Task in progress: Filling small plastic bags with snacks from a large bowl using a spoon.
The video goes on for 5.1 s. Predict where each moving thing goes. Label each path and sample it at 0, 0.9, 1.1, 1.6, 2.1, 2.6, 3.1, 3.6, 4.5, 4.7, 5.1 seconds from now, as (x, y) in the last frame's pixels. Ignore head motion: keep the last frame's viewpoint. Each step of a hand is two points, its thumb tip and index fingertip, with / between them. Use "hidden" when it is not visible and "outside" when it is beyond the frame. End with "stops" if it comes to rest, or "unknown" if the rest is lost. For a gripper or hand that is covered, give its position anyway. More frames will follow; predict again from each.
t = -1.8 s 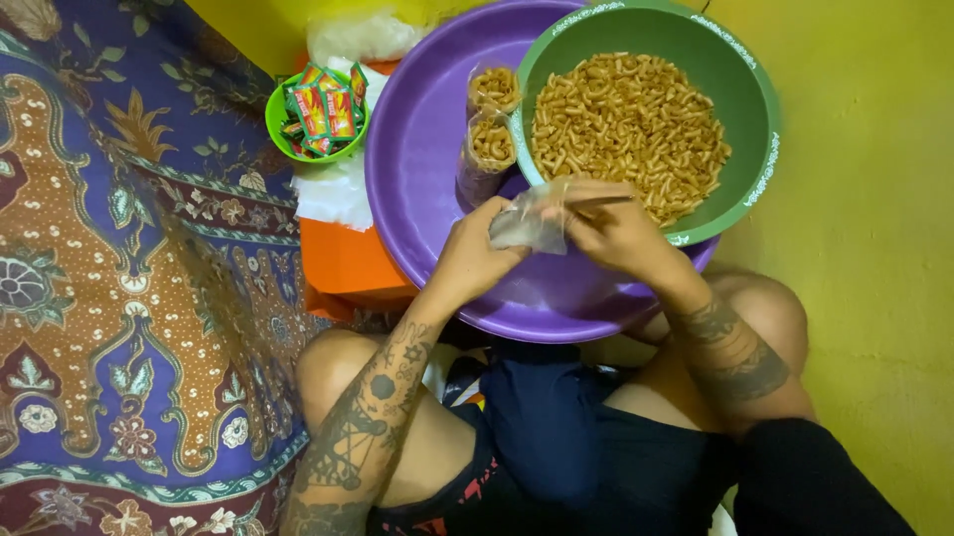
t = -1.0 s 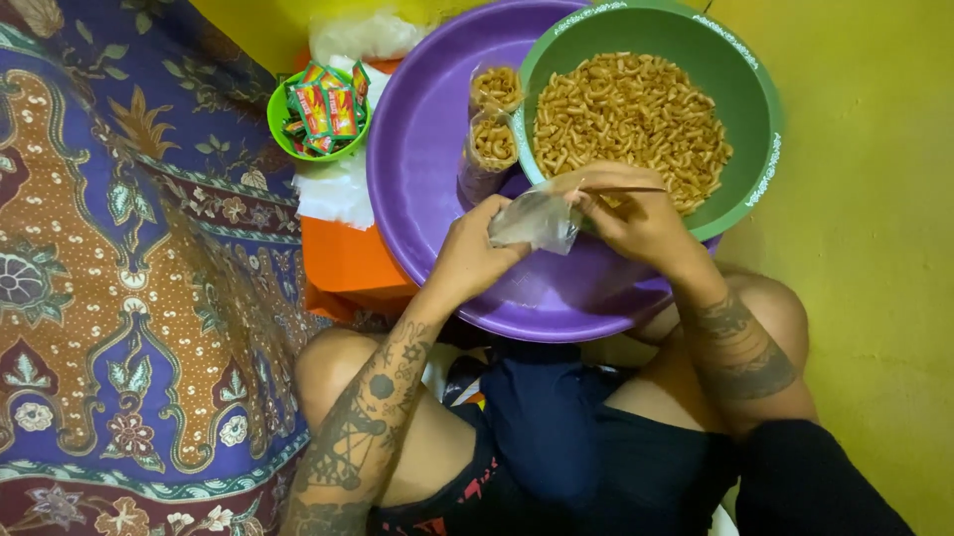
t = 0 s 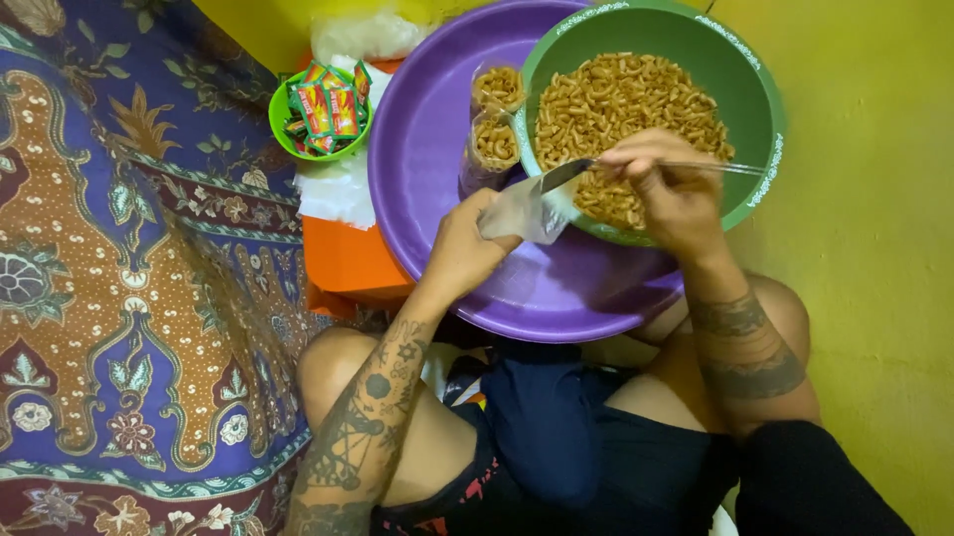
small clear plastic bag: (525, 213) (458, 160) (472, 164) (508, 189) (521, 200) (522, 201) stops
metal spoon: (644, 164) (636, 139) (643, 133) (674, 115) (662, 122) (640, 142) (675, 123) (565, 186) (586, 198) (594, 197) (585, 212)
left hand: (518, 238)/(508, 207) (500, 190)/(480, 182) (502, 199)/(484, 187) (499, 224)/(487, 204) (505, 234)/(494, 216) (511, 233)/(497, 219) (518, 236)/(506, 231) (533, 246)/(518, 221) (527, 234)/(516, 205) stops
right hand: (624, 166)/(601, 155) (622, 141)/(614, 161) (630, 129)/(618, 151) (664, 111)/(652, 117) (646, 120)/(636, 124) (629, 152)/(621, 158) (667, 116)/(649, 127) (546, 202)/(545, 210) (550, 201)/(540, 190) (554, 200)/(545, 191) (546, 211)/(538, 204)

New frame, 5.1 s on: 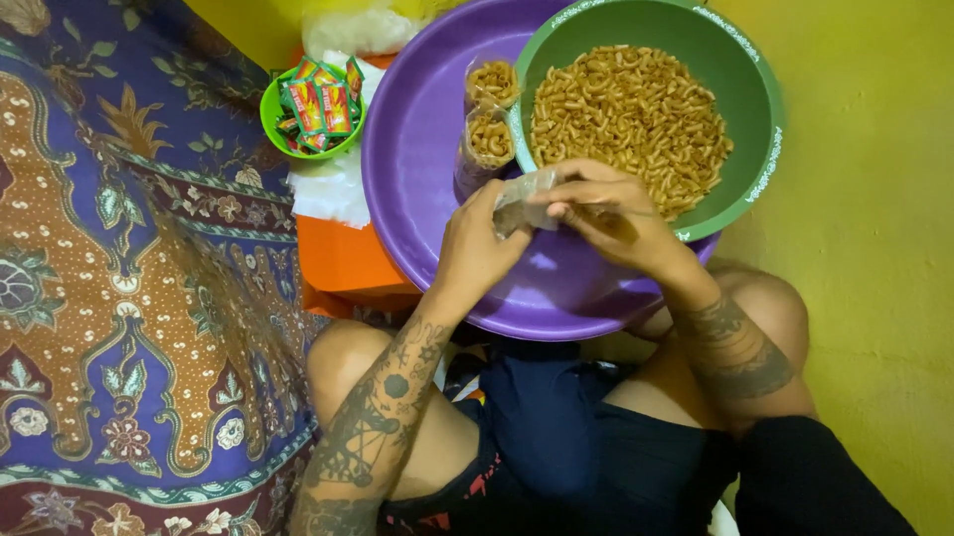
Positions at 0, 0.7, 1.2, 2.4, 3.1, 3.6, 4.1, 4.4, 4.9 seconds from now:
metal spoon: (584, 207) (576, 206) (573, 205) (589, 205) (571, 212) (566, 214) (565, 210) (599, 189) (582, 202)
left hand: (530, 229)/(518, 203) (527, 234)/(525, 209) (528, 238)/(523, 209) (525, 244)/(522, 211) (535, 248)/(524, 210) (528, 247)/(520, 216) stops
right hand: (545, 207)/(537, 199) (545, 210)/(538, 206) (537, 209)/(536, 210) (551, 203)/(545, 198) (540, 218)/(533, 211) (533, 218)/(527, 220) (538, 220)/(533, 220) (556, 192)/(548, 191) (545, 207)/(537, 203)

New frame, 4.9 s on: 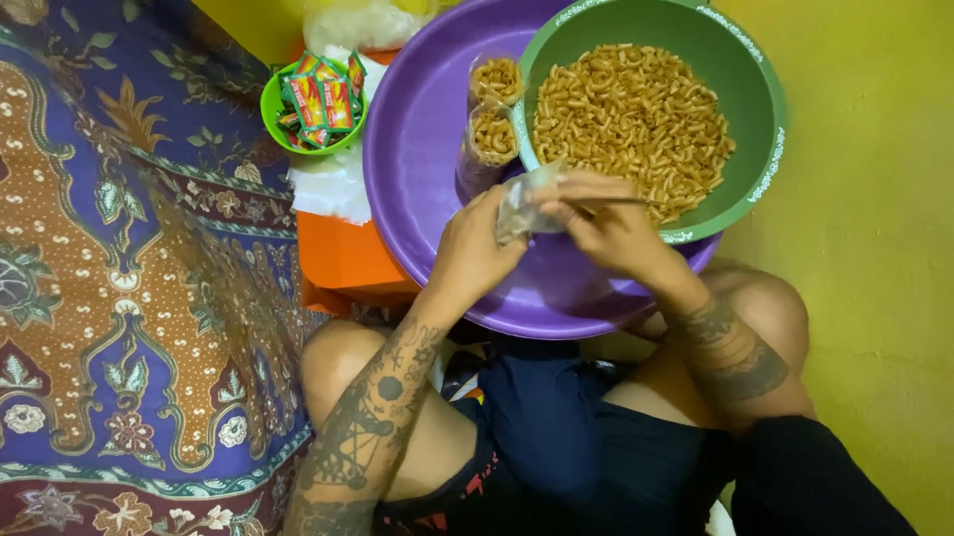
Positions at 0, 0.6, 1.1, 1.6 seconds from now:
small clear plastic bag: (528, 205) (523, 211) (526, 220) (534, 224)
metal spoon: (581, 201) (564, 222) (575, 225) (589, 222)
right hand: (545, 206)/(537, 202) (537, 225)/(529, 224) stops

